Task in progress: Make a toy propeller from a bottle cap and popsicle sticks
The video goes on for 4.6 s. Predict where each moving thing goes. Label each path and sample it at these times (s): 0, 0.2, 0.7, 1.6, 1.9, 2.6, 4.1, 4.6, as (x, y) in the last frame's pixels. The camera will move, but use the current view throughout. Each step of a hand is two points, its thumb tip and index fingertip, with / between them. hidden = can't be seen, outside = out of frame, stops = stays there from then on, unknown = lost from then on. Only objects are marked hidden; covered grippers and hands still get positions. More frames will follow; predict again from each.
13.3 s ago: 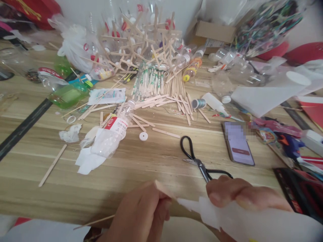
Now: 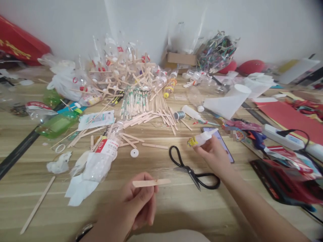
white glue bottle with yellow label: (200, 139) (189, 136) stops
popsicle stick mounted on a skewer: (153, 183) (150, 184) (143, 182) (149, 202) (152, 210) (153, 212) (155, 218) (159, 219)
popsicle stick with center hole: (155, 146) (155, 146) (155, 146) (154, 186) (154, 193) (153, 196) (152, 207) (156, 211)
left hand: (158, 179)/(154, 195) (155, 182)/(151, 196) (146, 178)/(144, 193) (151, 195)/(153, 208) (154, 197)/(158, 213) (155, 199)/(155, 217) (156, 211)/(157, 231) (157, 210)/(158, 237)
right hand: (191, 145)/(197, 139) (184, 142)/(190, 135) (191, 148)/(192, 143) (161, 187)/(164, 206) (158, 192)/(160, 210) (158, 195)/(163, 216) (155, 205)/(167, 233) (158, 210)/(170, 236)

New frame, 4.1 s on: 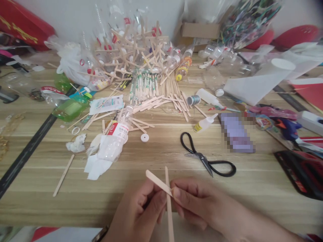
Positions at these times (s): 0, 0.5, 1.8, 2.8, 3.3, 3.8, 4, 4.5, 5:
popsicle stick mounted on a skewer: (169, 198) (173, 199) (163, 186) (165, 183) (169, 188) (166, 184) (167, 181) (160, 179) (149, 173)
popsicle stick with center hole: (167, 189) (172, 193) (167, 180) (165, 178) (168, 182) (163, 179) (163, 180) (158, 177) (145, 170)
black scissors: (202, 158) (202, 158) (202, 158) (202, 158) (202, 158) (202, 158) (202, 158) (202, 158) (213, 169)
left hand: (170, 192)/(170, 210) (171, 192)/(171, 215) (166, 178)/(164, 190) (167, 178)/(167, 184) (168, 181)/(167, 194) (162, 177)/(161, 192) (166, 176)/(158, 192) (158, 172)/(153, 189) (148, 168)/(147, 185)
right hand: (171, 187)/(182, 213) (175, 192)/(184, 216) (172, 182)/(174, 199) (174, 224)/(174, 215) unknown

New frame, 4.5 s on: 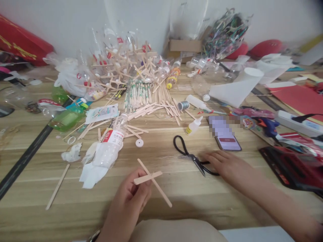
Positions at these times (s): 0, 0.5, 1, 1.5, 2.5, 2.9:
popsicle stick mounted on a skewer: (153, 180) (142, 175) (153, 190) (157, 188) (160, 184) (163, 185)
popsicle stick with center hole: (150, 177) (138, 171) (154, 183) (159, 182) (155, 186) (158, 187)
black scissors: (195, 160) (201, 168) (201, 179) (187, 160) (169, 184) (171, 185)
left hand: (150, 173)/(147, 191) (140, 170)/(141, 187) (153, 181)/(159, 168) (156, 180)/(161, 170) (159, 179)/(155, 193) (158, 183)/(158, 194)
right hand: (214, 161)/(200, 158) (205, 171)/(207, 179) (224, 185)/(238, 204) (179, 181)/(171, 172) (180, 199)/(165, 187) (180, 205)/(163, 185)

